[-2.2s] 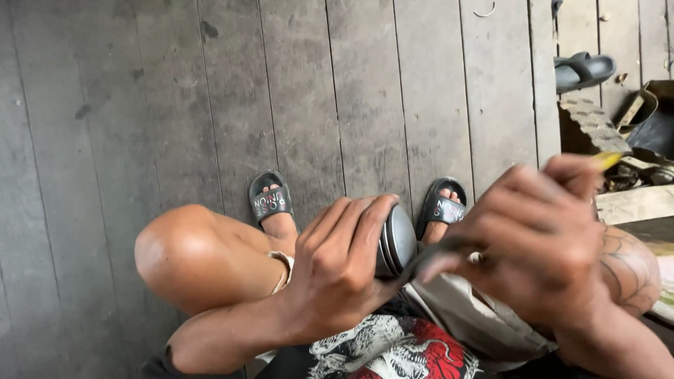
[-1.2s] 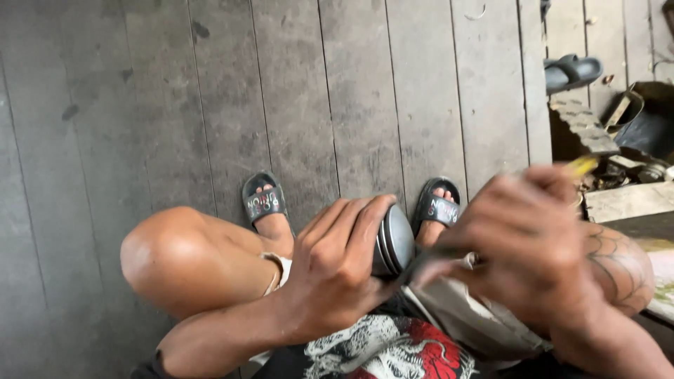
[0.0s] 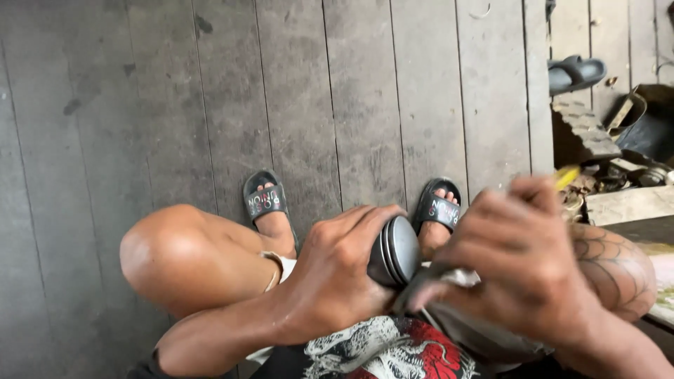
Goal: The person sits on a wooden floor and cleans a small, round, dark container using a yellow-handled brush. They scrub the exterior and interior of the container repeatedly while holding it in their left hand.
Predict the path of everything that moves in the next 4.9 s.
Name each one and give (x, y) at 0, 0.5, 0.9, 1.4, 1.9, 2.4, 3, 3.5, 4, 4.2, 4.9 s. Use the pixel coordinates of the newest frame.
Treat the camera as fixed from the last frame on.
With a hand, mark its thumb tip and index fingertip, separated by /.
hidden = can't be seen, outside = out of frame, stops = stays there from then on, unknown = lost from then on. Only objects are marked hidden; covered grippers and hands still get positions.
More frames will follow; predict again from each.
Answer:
round dark metal piston-like container: (393, 251) (391, 246) (391, 240) (391, 242) (386, 239) (392, 241) (395, 235) stops
yellow-handled brush: (442, 268) (442, 264) (448, 252) (454, 244) (446, 245) (458, 226) (438, 249) (450, 235) (459, 228) (454, 240) (458, 234)
left hand: (401, 280)/(403, 214) (401, 272)/(399, 210) (435, 248)/(402, 211) (436, 260)/(404, 212) (424, 260)/(394, 200) (415, 245)/(397, 199) (385, 241)/(390, 190) (398, 247)/(391, 195) (410, 255)/(389, 191) stops
right hand: (402, 291)/(438, 267) (402, 282)/(435, 265) (403, 271)/(441, 256) (406, 270)/(446, 252) (402, 260)/(433, 247) (413, 246)/(452, 231) (397, 268)/(432, 253) (411, 244)/(434, 236) (414, 238)/(449, 233) (410, 249)/(443, 241) (411, 244)/(444, 239)

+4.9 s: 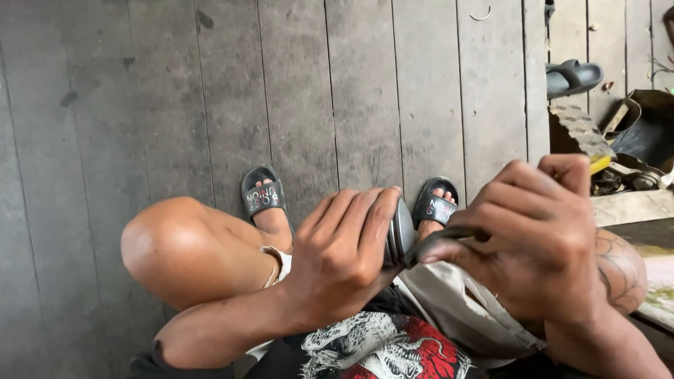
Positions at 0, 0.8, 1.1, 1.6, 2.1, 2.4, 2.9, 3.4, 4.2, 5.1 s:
round dark metal piston-like container: (397, 232) (393, 230) (390, 229) (394, 233) (397, 231) (396, 233) (397, 234) (396, 240) (398, 238) (399, 256)
yellow-handled brush: (463, 233) (443, 253) (459, 238) (440, 254) (440, 259) (470, 230) (444, 257) (459, 250) (450, 255) (627, 149)
left hand: (413, 250)/(395, 186) (386, 254)/(388, 181) (395, 253)/(382, 179) (392, 254)/(391, 187) (402, 253)/(396, 187) (416, 261)/(405, 204) (413, 267)/(408, 201) (445, 249)/(409, 215) (428, 269)/(409, 204) (435, 304)/(418, 229)
right hand: (416, 241)/(449, 237) (402, 270)/(437, 257) (414, 243)/(449, 245) (397, 266)/(433, 253) (401, 270)/(438, 255) (426, 239)/(461, 230) (407, 273)/(440, 258) (417, 268)/(449, 255) (412, 261)/(442, 259) (663, 144)/(634, 141)

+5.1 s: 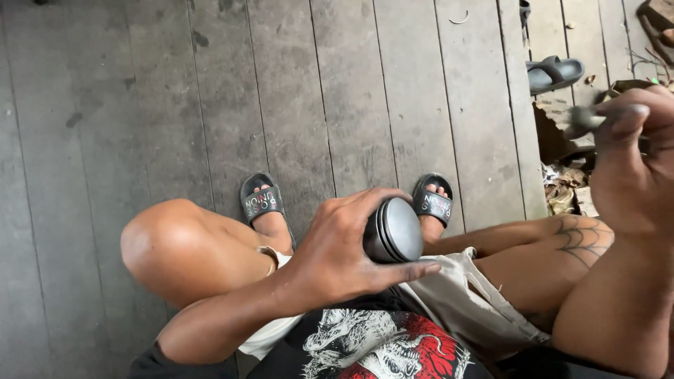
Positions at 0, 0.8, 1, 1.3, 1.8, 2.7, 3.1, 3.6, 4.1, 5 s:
round dark metal piston-like container: (393, 231) (403, 228) (424, 221) (468, 231) (549, 266) (598, 208) (592, 214) outside outside (536, 269)
yellow-handled brush: (592, 120) outside outside outside outside outside outside outside (643, 180) (608, 328)
left hand: (429, 272)/(408, 205) (414, 203)/(425, 209) (434, 177)/(447, 201) (491, 180)/(496, 216) (610, 199)/(575, 258) (637, 262)/(640, 201) (624, 267)/(611, 206) outside outside (509, 311)/(595, 236)
right hand: (621, 111)/(598, 113) outside outside outside outside outside outside outside outside (561, 337)/(614, 338)

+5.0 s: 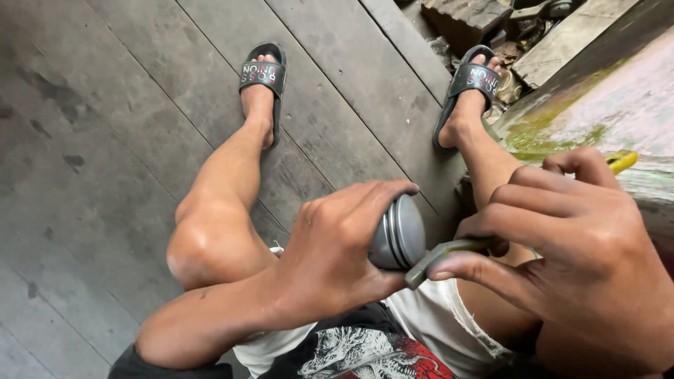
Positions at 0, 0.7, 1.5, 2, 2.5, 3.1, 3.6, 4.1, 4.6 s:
round dark metal piston-like container: (395, 233) (401, 229) (402, 219) (407, 222) (405, 219) (410, 219) (407, 218) (399, 220) (398, 199)
yellow-handled brush: (472, 244) (457, 252) (449, 249) (460, 230) (465, 217) (460, 229) (458, 221) (449, 188) (460, 208)
left hand: (400, 275)/(414, 185) (412, 252)/(416, 174) (422, 250)/(417, 174) (442, 249)/(422, 178) (425, 251)/(415, 175) (417, 237)/(410, 181) (432, 243)/(410, 173) (417, 248)/(405, 197) (414, 226)/(396, 157)
right hand: (447, 272)/(478, 250) (418, 277)/(461, 255) (407, 269)/(448, 248) (428, 249)/(462, 240) (435, 235)/(471, 227) (437, 250)/(469, 237) (438, 244)/(462, 231) (418, 209)/(439, 187) (432, 228)/(457, 213)

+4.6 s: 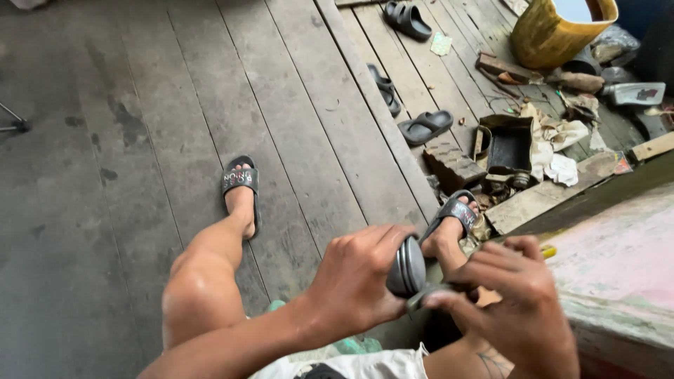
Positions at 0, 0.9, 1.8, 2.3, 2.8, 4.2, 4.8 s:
round dark metal piston-like container: (405, 267) (403, 280) (395, 283) (398, 289) (404, 291) (395, 291) (394, 290)
yellow-handled brush: (451, 288) (443, 305) (456, 298) (456, 300) (450, 301) (466, 299) (463, 286)
left hand: (414, 294)/(411, 234) (431, 314)/(412, 247) (404, 312)/(411, 248) (410, 319)/(411, 250) (408, 300)/(415, 247) (419, 327)/(418, 259) (418, 327)/(419, 261)
right hand: (425, 301)/(448, 292) (413, 318)/(441, 307) (420, 307)/(448, 298) (424, 306)/(452, 301) (421, 311)/(450, 302) (437, 310)/(463, 301) (433, 293)/(465, 289)

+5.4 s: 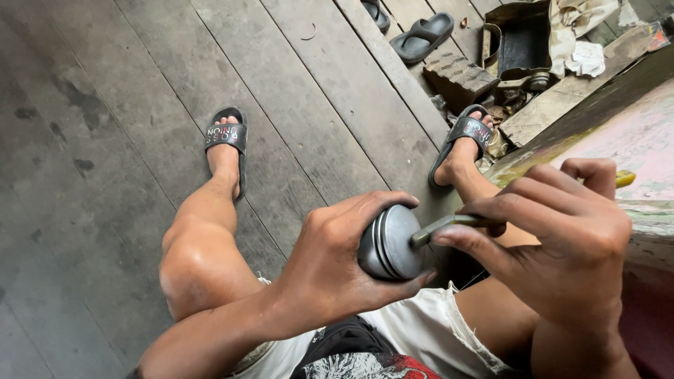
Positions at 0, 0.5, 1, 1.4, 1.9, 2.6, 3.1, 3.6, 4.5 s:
left hand: (421, 279)/(415, 204) (422, 275)/(415, 203) (419, 273)/(412, 199) (415, 264)/(405, 187) stops
right hand: (437, 233)/(475, 223) (442, 224)/(461, 210) (451, 229)/(462, 211) (450, 239)/(459, 223) (451, 227)/(462, 208) (445, 233)/(458, 217) (450, 232)/(463, 213) (452, 230)/(463, 214) (448, 233)/(460, 214)

